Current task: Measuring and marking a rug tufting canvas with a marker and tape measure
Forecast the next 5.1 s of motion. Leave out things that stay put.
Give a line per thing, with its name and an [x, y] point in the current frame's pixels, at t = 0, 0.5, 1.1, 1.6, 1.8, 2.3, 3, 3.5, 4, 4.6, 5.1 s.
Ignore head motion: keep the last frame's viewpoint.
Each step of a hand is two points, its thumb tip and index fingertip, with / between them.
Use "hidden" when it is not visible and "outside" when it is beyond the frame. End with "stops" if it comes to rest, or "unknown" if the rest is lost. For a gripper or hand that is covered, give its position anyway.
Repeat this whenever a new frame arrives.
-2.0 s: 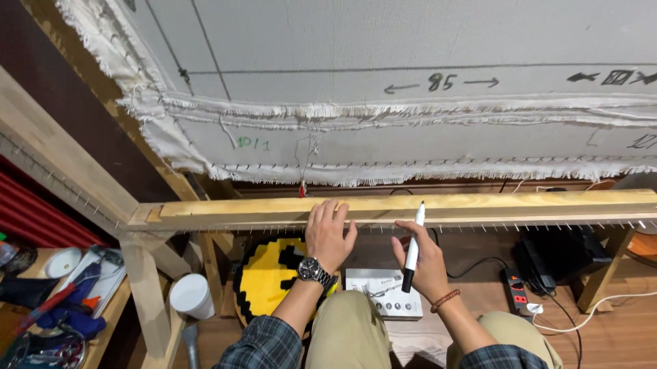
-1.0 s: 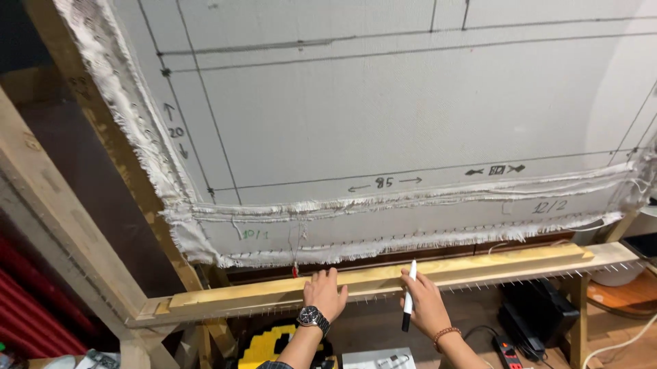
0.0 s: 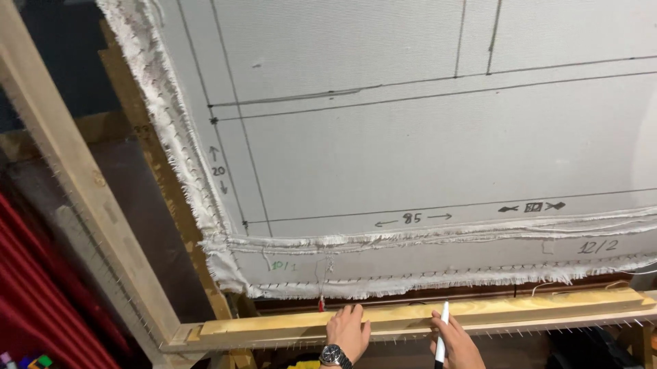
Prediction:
white marker with black cap: [441, 336] [479, 243] [535, 98] outside outside outside outside outside outside outside outside
left hand: [368, 320]/[360, 315] [430, 201]/[424, 192] [419, 114]/[415, 73] outside outside outside outside outside outside outside outside
right hand: [432, 342]/[428, 323] [458, 239]/[463, 227] [511, 111]/[509, 78] outside outside outside outside outside outside outside outside

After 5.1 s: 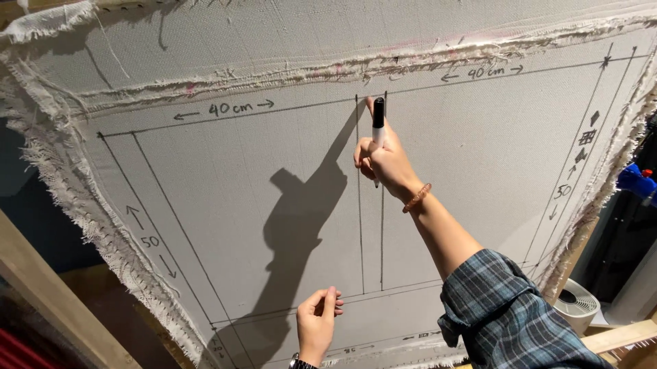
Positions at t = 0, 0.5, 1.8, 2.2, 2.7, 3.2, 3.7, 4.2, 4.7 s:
white marker with black cap: [379, 138] [380, 178] outside outside outside outside outside [440, 319] [436, 247]
long wooden plank: outside outside outside outside outside outside outside [376, 291] [368, 234]
left hand: [332, 290]/[341, 300] [337, 299]/[346, 310] outside outside outside outside outside/[333, 354] [397, 305]/[365, 278] [385, 262]/[362, 245]
right hand: [365, 148]/[371, 98] [369, 187]/[368, 144] outside outside outside outside outside [413, 324]/[408, 308] [411, 246]/[408, 240]

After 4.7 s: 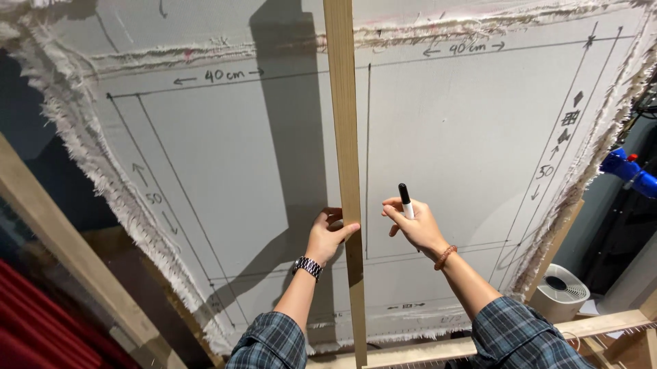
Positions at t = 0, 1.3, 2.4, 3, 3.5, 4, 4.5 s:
white marker with black cap: [409, 211] [416, 216] [379, 177] [380, 173] stops
long wooden plank: [350, 200] [351, 191] [353, 179] stops
left hand: [363, 225]/[345, 211] [356, 217]/[331, 209] [365, 216]/[355, 210] [364, 217]/[345, 207] [368, 218]/[347, 207] [368, 220]/[347, 209] [355, 221]/[336, 211]
right hand: [385, 209]/[384, 205] [394, 211]/[391, 213] [353, 180]/[358, 170] [353, 176]/[359, 168] stops

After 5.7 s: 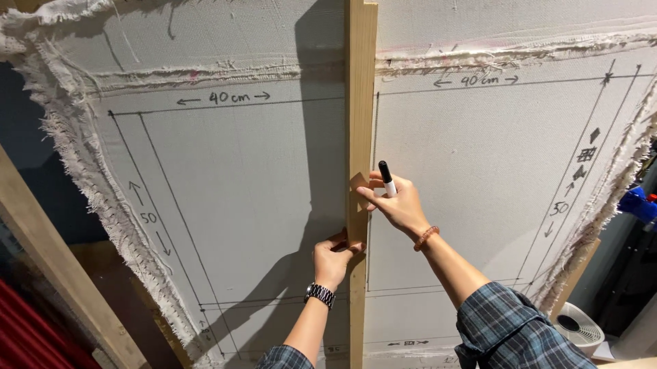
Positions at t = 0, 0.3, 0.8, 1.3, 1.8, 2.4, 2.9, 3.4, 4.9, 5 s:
white marker with black cap: [391, 190] [391, 190] [452, 140] [411, 128] [409, 131] [441, 150] [428, 145] [404, 127] [409, 122] [408, 122]
long wooden plank: [358, 208] [357, 207] [353, 209] [352, 211] [352, 211] [324, 217] [325, 215] [333, 216] stops
left hand: [367, 245]/[354, 234] [368, 244]/[353, 232] [360, 249]/[346, 239] [358, 249]/[333, 242] [357, 249]/[343, 243] [339, 268]/[333, 255] [334, 265]/[311, 257] [343, 265]/[338, 251] [342, 267]/[322, 258] [342, 267]/[322, 258]
right hand: [360, 190]/[369, 175] [362, 187]/[370, 177] [463, 118]/[419, 120] [387, 114]/[383, 105] [383, 118]/[379, 111] [414, 137]/[411, 127] [402, 132]/[399, 124] [380, 115]/[376, 106] stops

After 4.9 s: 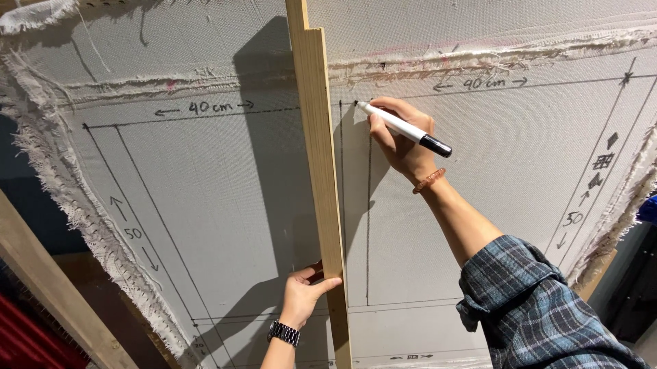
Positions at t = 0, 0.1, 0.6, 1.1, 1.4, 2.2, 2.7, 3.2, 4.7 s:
white marker with black cap: [403, 128] [403, 128] [405, 128] [405, 128] [412, 136] [399, 301] [382, 331] stops
long wooden plank: [328, 225] [329, 225] [328, 226] [328, 227] [327, 228] [330, 234] [327, 241] [328, 244] [332, 244]
right hand: [375, 117]/[370, 108] [374, 118]/[370, 108] [376, 118]/[370, 111] [374, 119]/[369, 112] [380, 124]/[373, 119] [376, 295]/[372, 284] [366, 322]/[362, 311] stops

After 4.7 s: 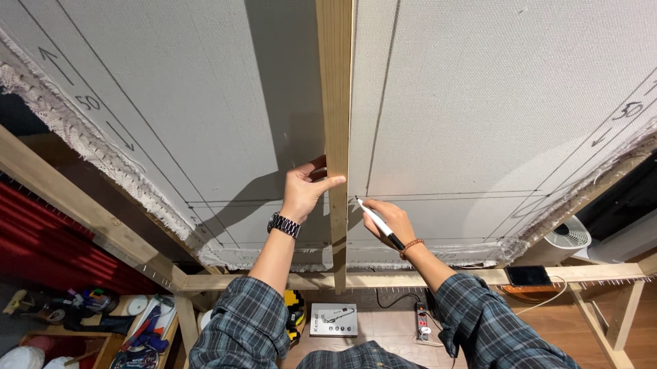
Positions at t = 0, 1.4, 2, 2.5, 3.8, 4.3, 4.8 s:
white marker with black cap: [381, 223] [409, 213] [417, 211] [419, 198] outside [402, 105] [387, 175]
long wooden plank: [336, 130] [350, 102] [353, 108] [352, 100] [353, 102] [352, 104] [353, 107]
left hand: [345, 180]/[330, 155] [353, 165]/[324, 153] [360, 166]/[326, 153] [357, 162]/[323, 153] [355, 165]/[351, 154] [367, 165]/[334, 151] [375, 165]/[348, 152]
right hand: [364, 214]/[363, 204] [396, 193]/[399, 181] [403, 191]/[408, 181] [403, 177]/[409, 165] outside [379, 80]/[384, 65] [368, 157]/[370, 147]

